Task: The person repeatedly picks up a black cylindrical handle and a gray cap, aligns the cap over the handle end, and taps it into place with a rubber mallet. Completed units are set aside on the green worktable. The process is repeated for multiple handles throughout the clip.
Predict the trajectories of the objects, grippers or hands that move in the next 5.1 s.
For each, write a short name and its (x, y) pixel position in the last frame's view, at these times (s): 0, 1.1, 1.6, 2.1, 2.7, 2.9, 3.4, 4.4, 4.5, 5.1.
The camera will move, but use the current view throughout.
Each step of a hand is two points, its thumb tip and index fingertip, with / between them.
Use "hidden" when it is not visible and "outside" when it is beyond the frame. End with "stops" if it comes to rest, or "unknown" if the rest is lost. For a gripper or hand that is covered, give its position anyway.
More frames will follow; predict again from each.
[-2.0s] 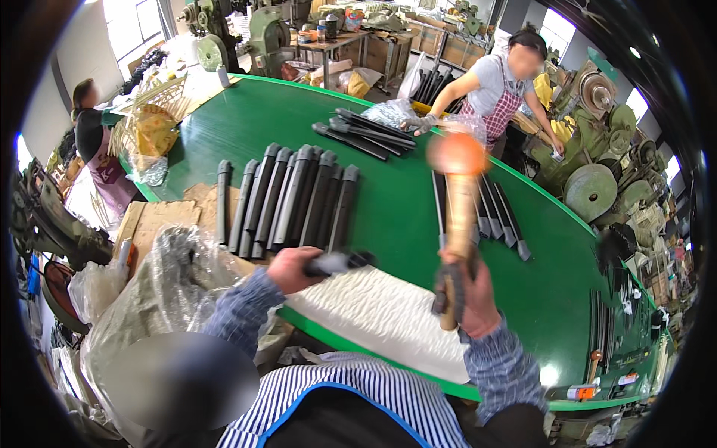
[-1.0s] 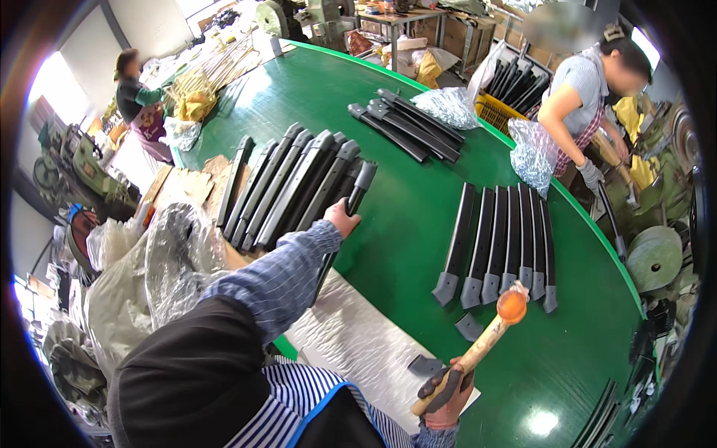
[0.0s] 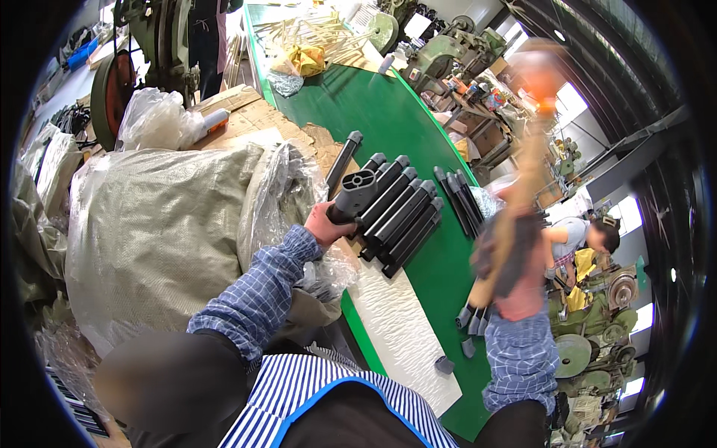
orange rubber mallet with wooden handle: (521, 185) (500, 367) (478, 363) (487, 358) (487, 212) (398, 200) (401, 206) (547, 181) (478, 173) (499, 365)
black handle with gray cap: (347, 207) (454, 282) (479, 301) stops
black handle with gray cap: (413, 243) (413, 243) (413, 243) (417, 246) (332, 201) (345, 203) (349, 204) (334, 198) (337, 199) (450, 294)
left hand: (355, 227)/(352, 216) (439, 294)/(443, 298) (451, 294)/(462, 290) (420, 255)/(412, 244) (344, 221)/(339, 212) (350, 223)/(346, 213) (354, 225)/(350, 215) (345, 218)/(339, 212) (347, 220)/(340, 214) (436, 302)/(440, 308)
right hand: (512, 209)/(484, 206) (497, 370)/(488, 371) (476, 369)/(466, 368) (482, 364)/(474, 363) (485, 247)/(471, 234) (421, 236)/(426, 218) (425, 237)/(411, 237) (479, 206)/(464, 198) (435, 217)/(431, 205) (495, 369)/(484, 371)

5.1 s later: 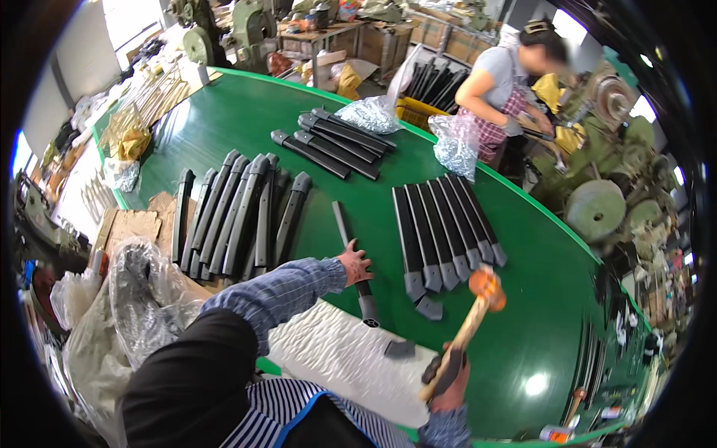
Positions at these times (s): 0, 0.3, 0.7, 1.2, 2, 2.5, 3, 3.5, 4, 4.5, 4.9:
orange rubber mallet with wooden handle: (466, 330) (460, 321) (441, 321) (185, 295) (102, 310) (88, 269) (438, 334) (462, 317) (424, 324) (157, 290) (113, 298)
black handle with gray cap: (355, 263) (385, 253) stops
black handle with gray cap: (290, 218) (290, 218) (276, 230) (149, 276) (150, 279) (142, 283) (328, 282) (411, 232) stops
black handle with gray cap: hidden hidden hidden hidden hidden hidden (251, 215) (251, 215) (251, 217) (161, 258) (161, 265)
left hand: (354, 277)/(368, 277) (350, 233)/(355, 218) (286, 221)/(272, 207) (167, 287)/(165, 283) (168, 296)/(168, 286) (164, 288)/(163, 283) (344, 294)/(355, 288) (359, 224)/(366, 210) (253, 232)/(242, 215) (174, 285)/(173, 279) (175, 289)/(175, 279)
right hand: (457, 342)/(447, 346) (456, 332)/(446, 337) (429, 337)/(425, 339) (204, 335)/(209, 326) (102, 321)/(121, 332) (103, 320)/(127, 321) (428, 351)/(416, 355) (458, 330)/(446, 338) (412, 340)/(406, 346) (163, 327)/(178, 308) (110, 312)/(131, 316)

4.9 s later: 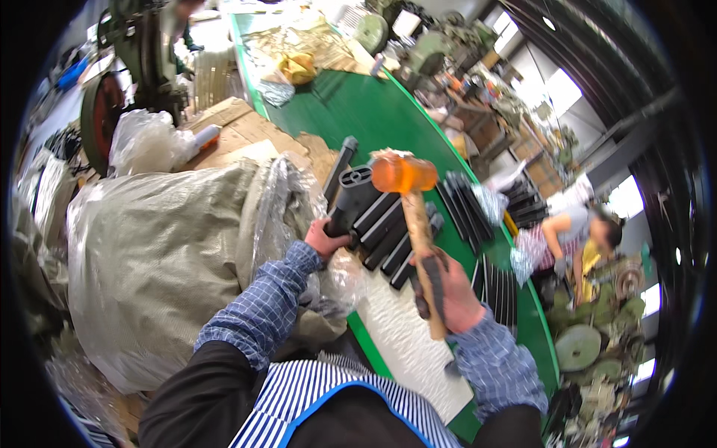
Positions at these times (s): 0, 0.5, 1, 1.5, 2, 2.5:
orange rubber mallet with wooden handle: (419, 233) (486, 204) (535, 298) (501, 379) (490, 362) (455, 287)
black handle with gray cap: (345, 211) (354, 218) (397, 246) (478, 302) stops
black handle with gray cap: (412, 255) (412, 255) (412, 255) (412, 255) (420, 243) (343, 211)
left hand: (352, 240)/(347, 231) (355, 245)/(347, 236) (385, 269)/(385, 256) (468, 306)/(472, 308) (415, 249)/(411, 231) (351, 233)/(344, 219)
right hand: (426, 246)/(415, 257) (499, 216)/(474, 223) (529, 322)/(511, 323) (501, 383)/(489, 385) (491, 366)/(478, 368) (458, 304)/(445, 294)

